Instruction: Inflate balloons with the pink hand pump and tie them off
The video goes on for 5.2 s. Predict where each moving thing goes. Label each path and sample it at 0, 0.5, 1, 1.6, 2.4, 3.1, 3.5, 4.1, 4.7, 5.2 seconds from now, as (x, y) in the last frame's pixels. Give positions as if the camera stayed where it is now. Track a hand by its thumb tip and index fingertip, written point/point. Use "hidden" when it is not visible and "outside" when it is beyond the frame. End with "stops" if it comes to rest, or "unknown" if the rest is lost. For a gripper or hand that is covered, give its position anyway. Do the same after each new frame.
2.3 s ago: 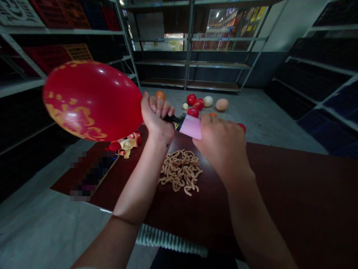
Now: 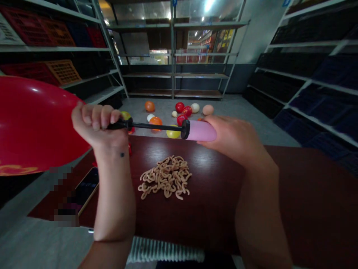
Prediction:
red balloon with gold print: (35, 126) (79, 147) (82, 133) (35, 131) (72, 109) (56, 122) (23, 132) (71, 116) (73, 109) (2, 126)
pink hand pump: (195, 130) (189, 124) (174, 132) (195, 135) (174, 132) (187, 137) (198, 132) (170, 132) (175, 138) (203, 143)
left hand: (82, 101)/(90, 123) (93, 106)/(100, 125) (121, 105)/(129, 124) (89, 101)/(96, 122) (111, 101)/(122, 124) (111, 107)/(112, 121) (78, 103)/(85, 125) (112, 103)/(119, 128) (117, 103)/(116, 120) (42, 100)/(55, 134)
right hand: (202, 136)/(201, 126) (201, 120)/(198, 116) (184, 135)/(182, 125) (200, 149)/(199, 135) (181, 133)/(182, 125) (192, 146)/(194, 137) (202, 140)/(203, 126) (179, 134)/(177, 126) (180, 147)/(180, 139) (204, 154)/(206, 142)

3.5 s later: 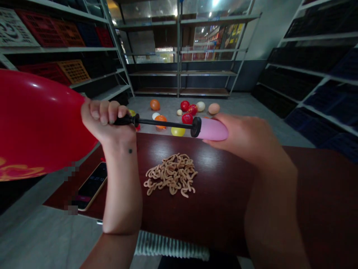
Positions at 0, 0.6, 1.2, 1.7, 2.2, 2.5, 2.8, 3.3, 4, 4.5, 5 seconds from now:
red balloon with gold print: (39, 124) (82, 110) (83, 104) (21, 118) (64, 141) (83, 107) (53, 106) (31, 128) (88, 104) (65, 102) (51, 125)
pink hand pump: (206, 129) (177, 128) (181, 134) (211, 139) (186, 125) (181, 127) (183, 127) (198, 127) (177, 127) (180, 127) (198, 131)
left hand: (88, 98)/(95, 119) (120, 98)/(127, 123) (124, 99)/(123, 115) (56, 94)/(68, 127) (79, 97)/(96, 124) (129, 99)/(135, 121) (117, 99)/(123, 117) (84, 99)/(90, 119) (112, 99)/(123, 123) (133, 99)/(139, 118) (119, 105)/(122, 118)
right hand: (209, 137)/(210, 123) (185, 131)/(184, 122) (186, 144)/(186, 136) (211, 151)/(214, 139) (194, 120)/(193, 118) (189, 124)/(187, 123) (192, 131)/(188, 123) (204, 131)/(204, 123) (188, 122)/(185, 120) (186, 131)/(187, 124) (201, 135)/(203, 129)

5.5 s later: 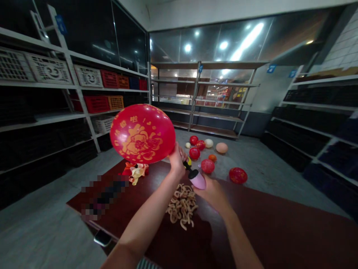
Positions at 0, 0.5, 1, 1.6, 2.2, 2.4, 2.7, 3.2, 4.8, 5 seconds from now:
red balloon with gold print: (143, 134) hidden hidden (189, 128) (175, 142) (161, 131) (140, 128) (194, 133) (202, 134) (190, 148)
pink hand pump: (196, 178) (214, 217) (210, 229) (212, 231) (208, 228) (204, 232) (202, 232) (214, 236) (217, 240) (215, 240)
right hand: (194, 187)/(195, 179) (204, 206)/(207, 202) (210, 229)/(202, 221) (210, 236)/(202, 220) (204, 233)/(199, 224) (201, 241)/(196, 228) (202, 246)/(194, 230) (212, 238)/(204, 223) (214, 232)/(205, 223) (211, 229)/(204, 222)

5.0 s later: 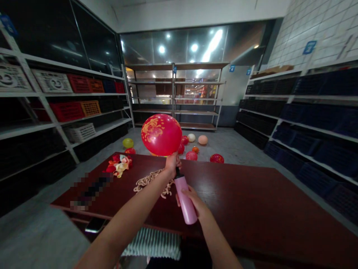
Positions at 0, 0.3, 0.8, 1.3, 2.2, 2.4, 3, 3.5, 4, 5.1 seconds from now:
red balloon with gold print: (162, 135) (145, 140) (76, 143) (99, 138) (88, 160) (79, 148) (123, 138) (115, 141) (80, 149) hidden
pink hand pump: (185, 197) (178, 195) (165, 185) (173, 181) (169, 183) (168, 184) (177, 176) (174, 177) (168, 183) (174, 179)
left hand: (179, 152)/(175, 158) (166, 155)/(163, 159) (120, 145)/(122, 155) (137, 147)/(138, 158) (131, 153)/(130, 161) (122, 151)/(121, 158) (154, 146)/(156, 155) (152, 151)/(154, 160) (124, 149)/(124, 156) unknown
right hand: (180, 189)/(178, 188) (174, 193)/(172, 192) (169, 194)/(171, 179) (176, 185)/(180, 176) (174, 188)/(175, 178) (172, 188)/(174, 178) (178, 182)/(183, 173) (176, 183)/(179, 174) (173, 187)/(175, 178) (178, 184)/(179, 175)

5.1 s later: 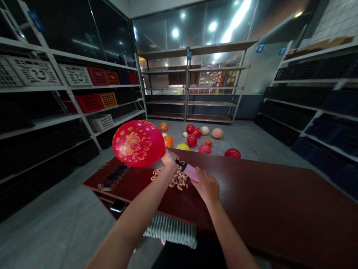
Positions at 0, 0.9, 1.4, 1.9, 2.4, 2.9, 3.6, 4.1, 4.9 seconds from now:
red balloon with gold print: hidden (118, 123) (144, 141) (128, 148) (106, 159) (139, 148) (101, 177) (138, 159) (117, 152)
pink hand pump: (191, 172) (195, 171) (192, 171) (187, 178) (195, 182) (197, 180) (186, 186) (197, 179) (191, 183)
right hand: (195, 177)/(196, 168) (195, 176)/(200, 168) (195, 176)/(199, 169) (195, 186)/(195, 177) (200, 188)/(202, 179) (201, 186)/(204, 178) (194, 192)/(195, 182) (199, 186)/(203, 178) (197, 190)/(198, 181)

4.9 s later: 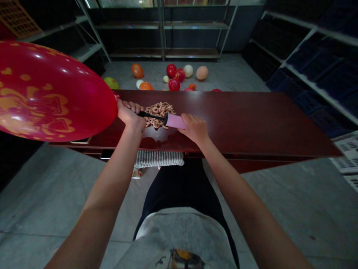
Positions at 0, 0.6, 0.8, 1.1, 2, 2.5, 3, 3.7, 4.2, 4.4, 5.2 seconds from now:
red balloon with gold print: (53, 93) (39, 105) (74, 97) (99, 73) (6, 120) (71, 102) (108, 104) (65, 124) (109, 109) (107, 107) (43, 130)
pink hand pump: (175, 121) (177, 120) (180, 118) (183, 115) (171, 124) (188, 119) (192, 121) (194, 121) (195, 122) (195, 121) (189, 123)
left hand: (121, 99)/(126, 108) (99, 97)/(107, 108) (129, 91)/(139, 104) (146, 90)/(156, 103) (92, 104)/(97, 114) (138, 98)/(146, 109) (155, 100)/(161, 112) (125, 110)/(134, 118) (155, 107)/(165, 118) (160, 108)/(167, 118) (119, 110)/(125, 120)
right hand: (181, 126)/(182, 119) (183, 125)/(184, 118) (183, 124)/(186, 116) (185, 122)/(189, 114) (179, 128)/(181, 120) (192, 125)/(195, 118) (197, 125)/(200, 119) (199, 126)/(201, 118) (195, 125)/(198, 117) (195, 124)/(199, 118) (193, 127)/(197, 122)

